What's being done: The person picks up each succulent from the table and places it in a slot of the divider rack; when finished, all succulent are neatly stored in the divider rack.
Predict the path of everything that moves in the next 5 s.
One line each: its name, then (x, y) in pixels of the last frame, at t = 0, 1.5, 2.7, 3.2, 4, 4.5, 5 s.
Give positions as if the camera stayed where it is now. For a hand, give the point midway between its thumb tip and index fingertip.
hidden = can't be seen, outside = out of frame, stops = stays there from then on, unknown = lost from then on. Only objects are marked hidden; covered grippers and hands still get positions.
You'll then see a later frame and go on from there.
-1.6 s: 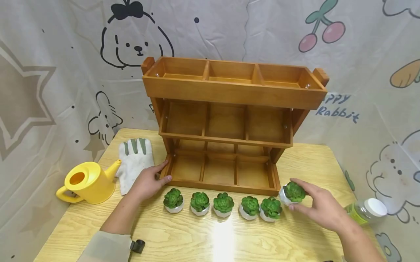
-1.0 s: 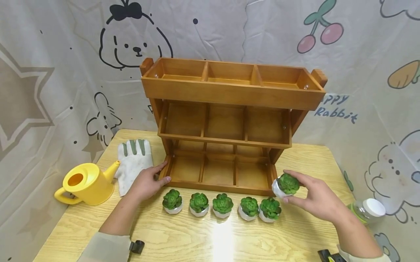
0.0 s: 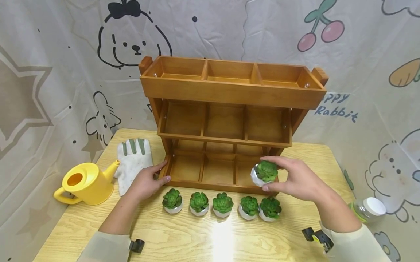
green succulent in white pot: (264, 173) (217, 150) (180, 129) (173, 125) (171, 121) (171, 122) (172, 124)
right hand: (260, 173) (216, 153) (180, 132) (174, 125) (171, 121) (172, 124) (178, 124)

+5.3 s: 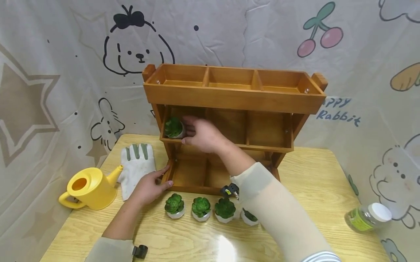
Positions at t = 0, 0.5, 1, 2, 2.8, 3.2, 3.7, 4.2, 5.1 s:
right hand: (183, 129) (189, 132) (197, 140) (212, 154) (233, 171) (244, 178) (256, 190) (268, 200) (270, 209)

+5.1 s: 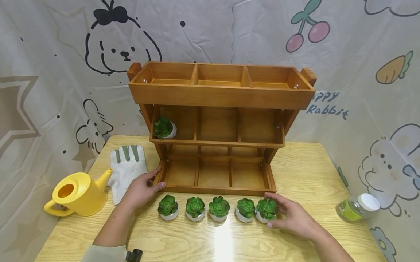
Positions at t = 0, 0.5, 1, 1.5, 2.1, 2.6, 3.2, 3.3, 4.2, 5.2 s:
green succulent in white pot: (266, 210) (266, 210) (267, 208) (266, 202) (263, 192) (259, 183) (253, 171) (251, 169) (236, 152) (220, 135)
right hand: (263, 206) (263, 206) (264, 204) (264, 198) (262, 188) (258, 180) (252, 168) (251, 166) (237, 151) (221, 133)

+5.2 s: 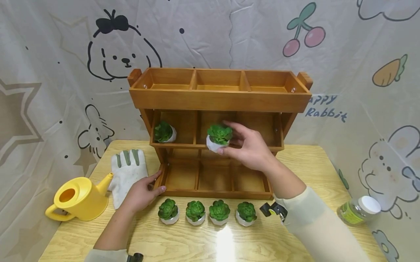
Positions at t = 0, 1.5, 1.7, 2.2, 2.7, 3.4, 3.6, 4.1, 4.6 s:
green succulent in white pot: (219, 138) (206, 133) stops
right hand: (220, 136) (208, 132) (208, 132) (211, 131) (216, 133) (228, 140) (229, 144) (235, 153) (239, 161)

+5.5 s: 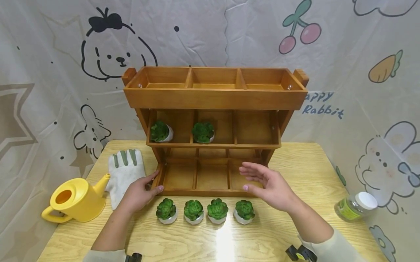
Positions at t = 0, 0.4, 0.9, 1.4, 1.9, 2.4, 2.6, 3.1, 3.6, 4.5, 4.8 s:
green succulent in white pot: (244, 212) (244, 212) (244, 212) (244, 212) (244, 212) (244, 211) (244, 211) (244, 211) (245, 210) (247, 201) (249, 196)
right hand: (241, 174) (242, 181) (243, 189) (243, 197) (242, 205) (242, 207) (242, 208) (243, 209) (243, 208) (246, 199) (248, 195)

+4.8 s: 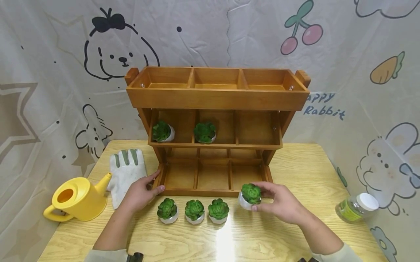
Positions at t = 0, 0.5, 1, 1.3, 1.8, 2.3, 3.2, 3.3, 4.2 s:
green succulent in white pot: (250, 196) (251, 189) (253, 181) (254, 176) (252, 168) (252, 159) (254, 139) (254, 137) (252, 131)
right hand: (249, 195) (250, 188) (251, 180) (252, 175) (251, 167) (252, 159) (255, 139) (255, 138) (252, 130)

